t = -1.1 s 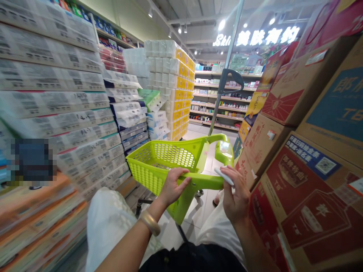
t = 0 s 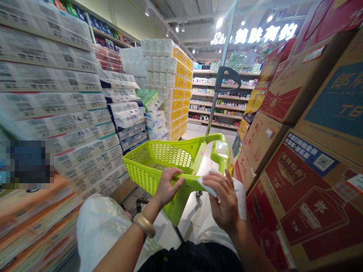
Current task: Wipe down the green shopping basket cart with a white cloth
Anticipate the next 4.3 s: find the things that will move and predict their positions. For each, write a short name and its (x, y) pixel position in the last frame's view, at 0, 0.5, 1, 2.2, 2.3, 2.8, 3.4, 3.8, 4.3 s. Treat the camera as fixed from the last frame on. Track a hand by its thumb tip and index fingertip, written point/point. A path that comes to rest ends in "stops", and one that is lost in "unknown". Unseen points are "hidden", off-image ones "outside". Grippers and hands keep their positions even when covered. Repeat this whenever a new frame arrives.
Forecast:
green shopping basket cart: (174, 167) (175, 167) (175, 166) (179, 162) (179, 162) (177, 163) (174, 164) stops
white cloth: (208, 184) (212, 182) (222, 178) (213, 164) (211, 165) (202, 166) (194, 166) (188, 162) (190, 156)
left hand: (184, 177)/(183, 177) (183, 178)/(182, 177) (182, 175)/(180, 179) (200, 184)/(191, 185) (201, 188)/(189, 185) (189, 192)/(182, 184) (173, 197)/(170, 187) (182, 189)/(173, 184) (182, 189)/(173, 185)
right hand: (213, 187)/(205, 183) (216, 186)/(208, 182) (222, 181)/(216, 176) (216, 169)/(208, 164) (214, 170)/(205, 164) (208, 171)/(197, 165) (202, 171)/(188, 165) (194, 166)/(183, 163) (190, 158)/(183, 161)

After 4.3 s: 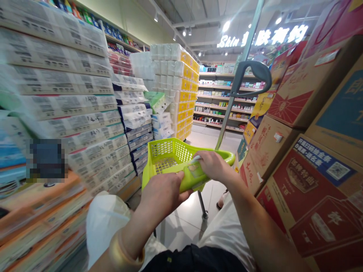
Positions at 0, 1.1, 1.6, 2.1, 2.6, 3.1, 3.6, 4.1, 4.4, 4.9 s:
white cloth: (197, 158) (202, 174) (212, 171) (212, 175) (204, 181) (208, 177) (212, 170) (206, 169) (208, 167) (202, 164)
left hand: (189, 190)/(180, 186) (186, 190)/(177, 185) (184, 189)/(176, 185) (185, 188)/(176, 185) (184, 188)/(175, 184) (184, 188)/(175, 185) (184, 188)/(174, 185) (183, 188)/(172, 186) (178, 188)/(166, 187) (172, 183)/(158, 183)
right hand: (197, 160)/(190, 163) (208, 182)/(195, 173) (212, 182)/(203, 171) (211, 186)/(205, 176) (210, 189)/(205, 181) (212, 187)/(206, 177) (213, 180)/(204, 170) (211, 178)/(200, 167) (211, 174)/(202, 164) (203, 171)/(193, 164)

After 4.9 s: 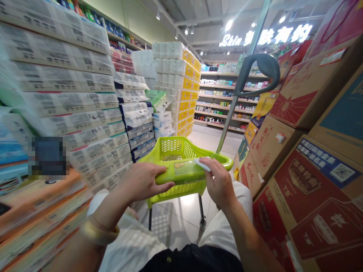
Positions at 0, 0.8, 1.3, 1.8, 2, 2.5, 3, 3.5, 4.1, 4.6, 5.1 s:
green shopping basket cart: (178, 164) (176, 157) (176, 157) (176, 157) (174, 156) (174, 157) (174, 157) (174, 159) (177, 162) stops
white cloth: (203, 164) (214, 166) (205, 170) (206, 170) (212, 167) (204, 171) (196, 173) (204, 171) (208, 179) (208, 179) (214, 177)
left hand: (173, 182)/(159, 182) (201, 179)/(196, 159) (196, 180)/(193, 162) (191, 181)/(189, 162) (190, 180)/(188, 162) (187, 181)/(186, 162) (185, 181)/(184, 162) (180, 181)/(180, 164) (173, 169)/(175, 155) (197, 190)/(195, 176) (197, 189)/(195, 177)
right hand: (204, 170)/(194, 163) (216, 173)/(207, 165) (212, 176)/(201, 167) (213, 176)/(203, 167) (215, 174)/(206, 165) (209, 175)/(200, 169) (203, 178)/(194, 172) (209, 176)/(199, 170) (212, 182)/(204, 176) (212, 184)/(204, 177) (213, 184)/(206, 175)

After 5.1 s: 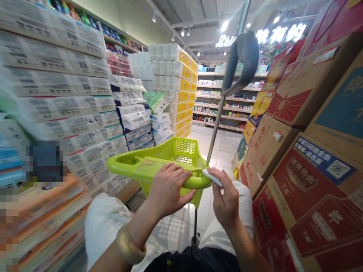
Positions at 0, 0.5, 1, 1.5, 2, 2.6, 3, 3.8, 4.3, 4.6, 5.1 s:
white cloth: (212, 177) (202, 183) (200, 182) (207, 179) (210, 180) (201, 185) (211, 172) (206, 152) (201, 158) (199, 144) (201, 115)
left hand: (195, 190)/(193, 177) (196, 190)/(193, 178) (195, 190)/(192, 179) (193, 191)/(191, 179) (189, 193)/(187, 182) (180, 188)/(179, 185) (186, 183)/(183, 180) (195, 186)/(186, 183) (194, 188)/(186, 185) (193, 189)/(185, 186) (191, 189)/(183, 186)
right hand: (211, 185)/(204, 175) (207, 189)/(199, 180) (206, 190)/(196, 181) (210, 186)/(203, 176) (211, 186)/(204, 177) (205, 193)/(197, 184) (210, 174)/(206, 168) (205, 156)/(202, 149) (202, 163)/(198, 153) (201, 154)/(195, 141) (202, 130)/(188, 120)

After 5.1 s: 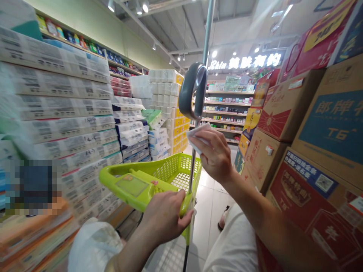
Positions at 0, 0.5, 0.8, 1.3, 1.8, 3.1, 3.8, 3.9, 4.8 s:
green shopping basket cart: (165, 180) (164, 183) (164, 182) (163, 183) (165, 182) (174, 181) (185, 190) (188, 187) (182, 183)
white cloth: (197, 138) (193, 143) (191, 169) (195, 166) (192, 182) (192, 166) (192, 181) (185, 191) (175, 190)
left hand: (190, 210)/(182, 206) (190, 211)/(180, 208) (189, 211)/(180, 208) (189, 212)/(180, 209) (187, 212)/(180, 208) (185, 208)/(179, 203) (179, 192)/(176, 194) (178, 192)/(175, 196) unknown
right hand: (199, 150)/(186, 143) (190, 166)/(179, 165) (190, 186)/(180, 185) (199, 177)/(183, 177) (198, 188)/(189, 182) (197, 159)/(195, 157) (194, 184)/(185, 177) (190, 195)/(179, 185) (177, 200)/(171, 187)

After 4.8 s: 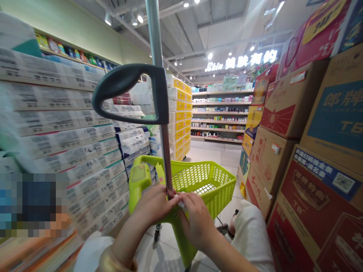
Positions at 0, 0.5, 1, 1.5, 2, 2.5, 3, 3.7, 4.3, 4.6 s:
white cloth: (179, 199) (185, 200) (181, 204) (178, 207) (178, 205) (182, 203) (180, 202) (180, 204) stops
right hand: (182, 210)/(174, 196) (177, 212)/(169, 210) (178, 217)/(174, 188) (184, 211)/(172, 201) (184, 213)/(172, 202) (186, 209)/(174, 201) (184, 203)/(176, 202) (185, 210)/(173, 204) (187, 215)/(175, 204) (186, 215)/(174, 204)

